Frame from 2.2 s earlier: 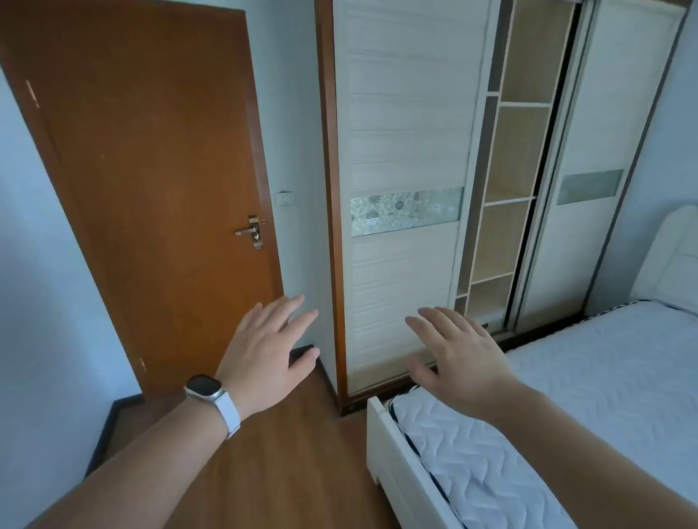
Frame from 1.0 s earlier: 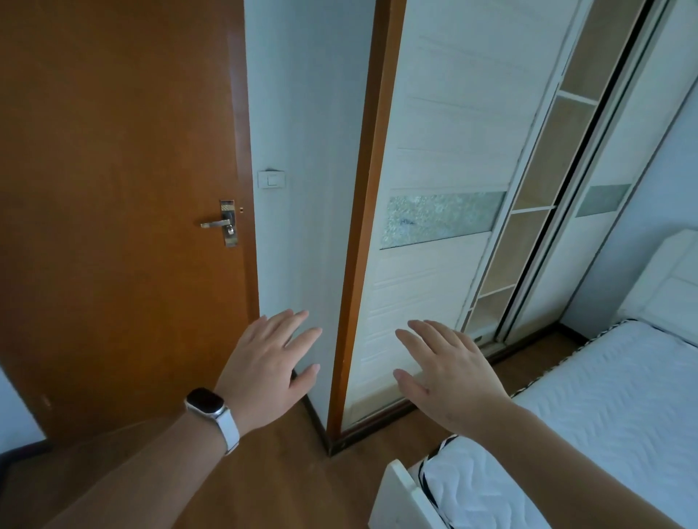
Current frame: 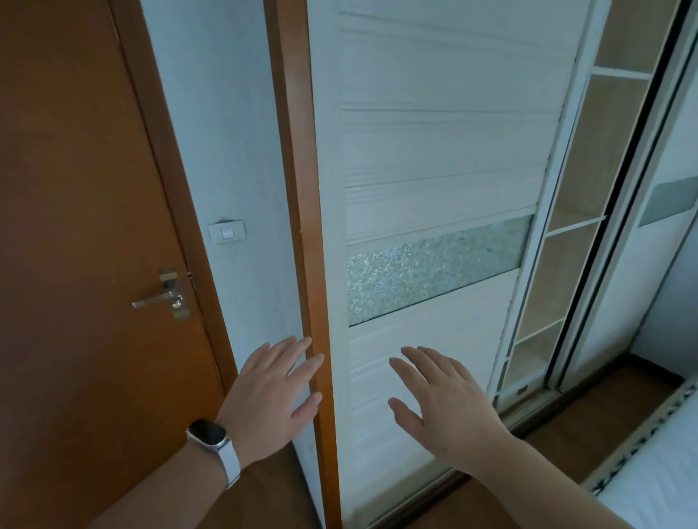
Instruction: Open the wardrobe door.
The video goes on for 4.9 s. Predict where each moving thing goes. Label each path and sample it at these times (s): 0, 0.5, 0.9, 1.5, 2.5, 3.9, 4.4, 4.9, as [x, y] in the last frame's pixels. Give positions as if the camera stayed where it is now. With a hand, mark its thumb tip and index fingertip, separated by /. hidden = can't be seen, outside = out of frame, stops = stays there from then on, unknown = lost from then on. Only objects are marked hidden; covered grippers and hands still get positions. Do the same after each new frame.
white sliding wardrobe door: [447, 221] [447, 221] [447, 221] [440, 221] [455, 219] [537, 205] [547, 205] [562, 205]
left hand: [323, 387]/[315, 372] [326, 264]/[327, 237] [334, 231]/[339, 208] [331, 231]/[330, 206] [397, 231]/[401, 201] [475, 213]/[481, 193] [497, 208]/[504, 190] [518, 204]/[524, 188]
right hand: [396, 400]/[400, 368] [375, 303]/[381, 275] [348, 253]/[358, 228] [339, 243]/[354, 216] [404, 238]/[414, 209] [478, 222]/[483, 202] [499, 217]/[503, 198] [520, 211]/[524, 193]

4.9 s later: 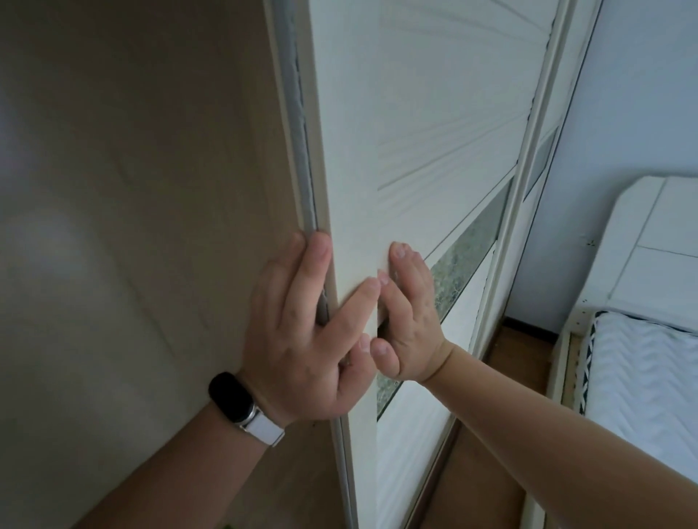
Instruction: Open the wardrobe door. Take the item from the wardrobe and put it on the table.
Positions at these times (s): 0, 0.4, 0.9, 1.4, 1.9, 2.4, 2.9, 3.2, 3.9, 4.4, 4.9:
white sliding wardrobe door: [445, 224] [466, 207] [495, 192] [499, 200] [458, 476] stops
left hand: [363, 321]/[369, 268] [392, 290]/[400, 242] [413, 268]/[423, 224] [394, 289]/[400, 261] [221, 464]/[227, 417] outside outside outside outside outside outside
right hand: [373, 325]/[372, 260] [397, 297]/[398, 236] [416, 274]/[418, 225] [419, 282]/[428, 230] [332, 415]/[332, 357] outside/[215, 499] outside outside outside outside outside

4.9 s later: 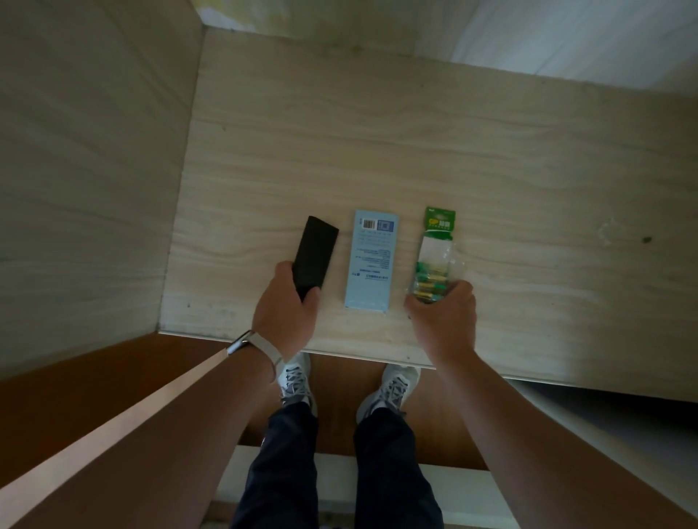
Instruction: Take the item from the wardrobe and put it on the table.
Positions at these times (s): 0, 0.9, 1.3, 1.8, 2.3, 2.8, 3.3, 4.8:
black screwdriver case sleeve: [312, 260] [302, 278] [295, 280] [289, 274] [288, 278] [282, 279] [206, 337] hidden
light blue flat box: [372, 261] [372, 261] [372, 261] [378, 261] [379, 259] [384, 262] [383, 299] hidden
green battery pack: [435, 257] [377, 250] [373, 249] [381, 246] [376, 244] [372, 247] [354, 282] hidden
left hand: [315, 285]/[301, 271] [302, 295]/[289, 282] [292, 296]/[279, 283] [285, 288]/[271, 274] [282, 292]/[270, 277] [279, 299]/[266, 285] [198, 414]/[176, 386] unknown
right hand: [408, 297]/[441, 290] [362, 282]/[379, 277] [360, 282]/[375, 272] [352, 282]/[397, 275] [346, 283]/[394, 264] [358, 281]/[387, 270] [345, 367]/[387, 324] unknown

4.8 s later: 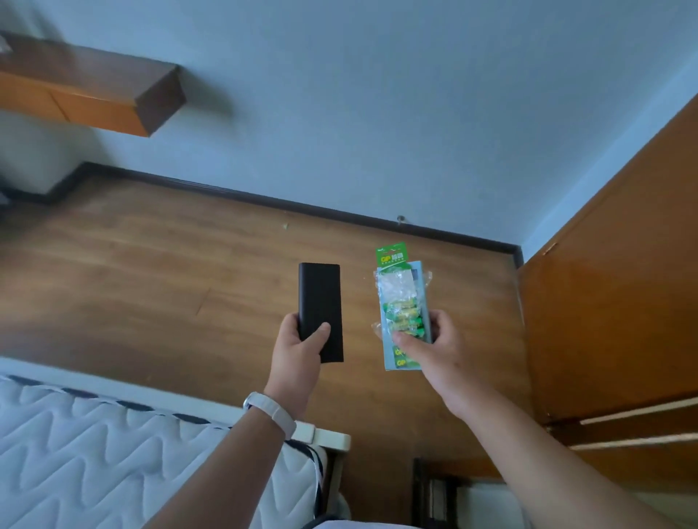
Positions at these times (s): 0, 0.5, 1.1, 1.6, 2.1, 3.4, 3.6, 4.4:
black screwdriver case sleeve: [321, 312] [239, 271] [304, 148] [296, 114] [169, 100] [8, 24] [1, 13] outside
light blue flat box: [405, 316] [317, 251] [350, 153] [342, 121] [232, 95] [74, 37] [70, 32] [28, 26]
green battery pack: [400, 304] [306, 239] [349, 132] [346, 96] [223, 68] [53, 3] outside outside
left hand: [324, 324]/[319, 314] [248, 279]/[235, 274] [314, 154]/[301, 154] [305, 120]/[293, 119] [179, 105]/[166, 105] [17, 29]/[9, 27] [10, 17]/[1, 17] outside
right hand: [392, 336]/[409, 320] [307, 267]/[317, 249] [355, 152]/[359, 141] [349, 113]/[353, 107] [225, 85]/[232, 80] [57, 13]/[65, 13] [54, 6]/[60, 6] outside

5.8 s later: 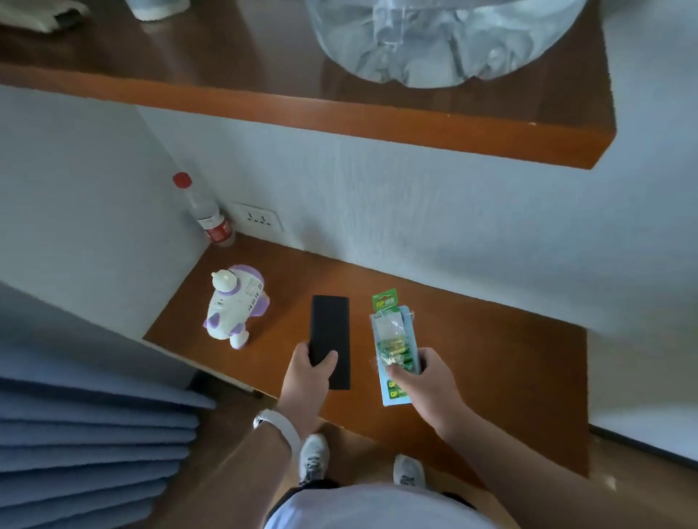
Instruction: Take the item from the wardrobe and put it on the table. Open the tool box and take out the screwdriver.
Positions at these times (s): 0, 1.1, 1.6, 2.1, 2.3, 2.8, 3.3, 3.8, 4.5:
black screwdriver case sleeve: [329, 341] [342, 346] [350, 343] [377, 348] [382, 352] [383, 357] [388, 360] [379, 343] [340, 346]
light blue flat box: [396, 357] [392, 369] [397, 378] stops
green battery pack: [393, 342] [403, 353] [416, 353] [457, 374] [460, 376] [463, 379] [462, 376] [455, 370] [455, 370]
left hand: [332, 347]/[324, 347] [341, 352]/[340, 350] [350, 350]/[349, 345] [376, 356]/[374, 351] [382, 360]/[379, 354] [382, 365]/[379, 358] [382, 364]/[385, 364] [368, 325]/[378, 346] [334, 331]/[342, 329]
right hand: [384, 368]/[400, 360] [391, 366]/[404, 372] [406, 370]/[414, 376] [448, 390]/[459, 399] [454, 393]/[465, 403] [456, 397]/[469, 407] [466, 390]/[469, 391] [391, 329]/[385, 341] [348, 325]/[347, 317]

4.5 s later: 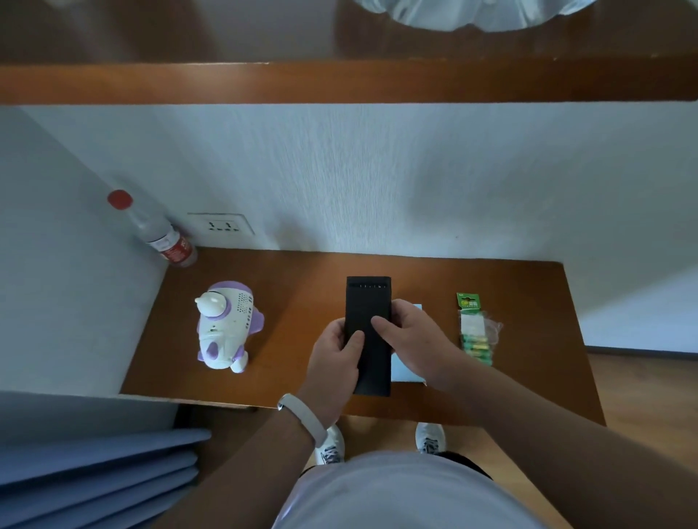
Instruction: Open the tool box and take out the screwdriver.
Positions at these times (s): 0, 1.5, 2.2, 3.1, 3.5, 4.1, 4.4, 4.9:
black screwdriver case sleeve: [369, 339] [363, 308] [373, 311] [425, 334] [371, 313] [340, 325] [336, 326] hidden
black screwdriver bit tray: [369, 284] [318, 271] [317, 282] [311, 292] [301, 320] [273, 334] [268, 335] [287, 322]
left hand: [359, 326]/[366, 322] [321, 272]/[323, 270] [310, 268]/[312, 269] [288, 267]/[286, 268] [286, 285]/[281, 283] [263, 300]/[261, 297] [260, 299]/[258, 294] [280, 277]/[280, 276]
right hand: [371, 316]/[366, 308] [379, 316]/[391, 329] [396, 315]/[401, 325] [442, 337]/[447, 346] [377, 329]/[380, 336] [339, 345]/[347, 327] [327, 345]/[347, 326] [303, 315]/[309, 291]

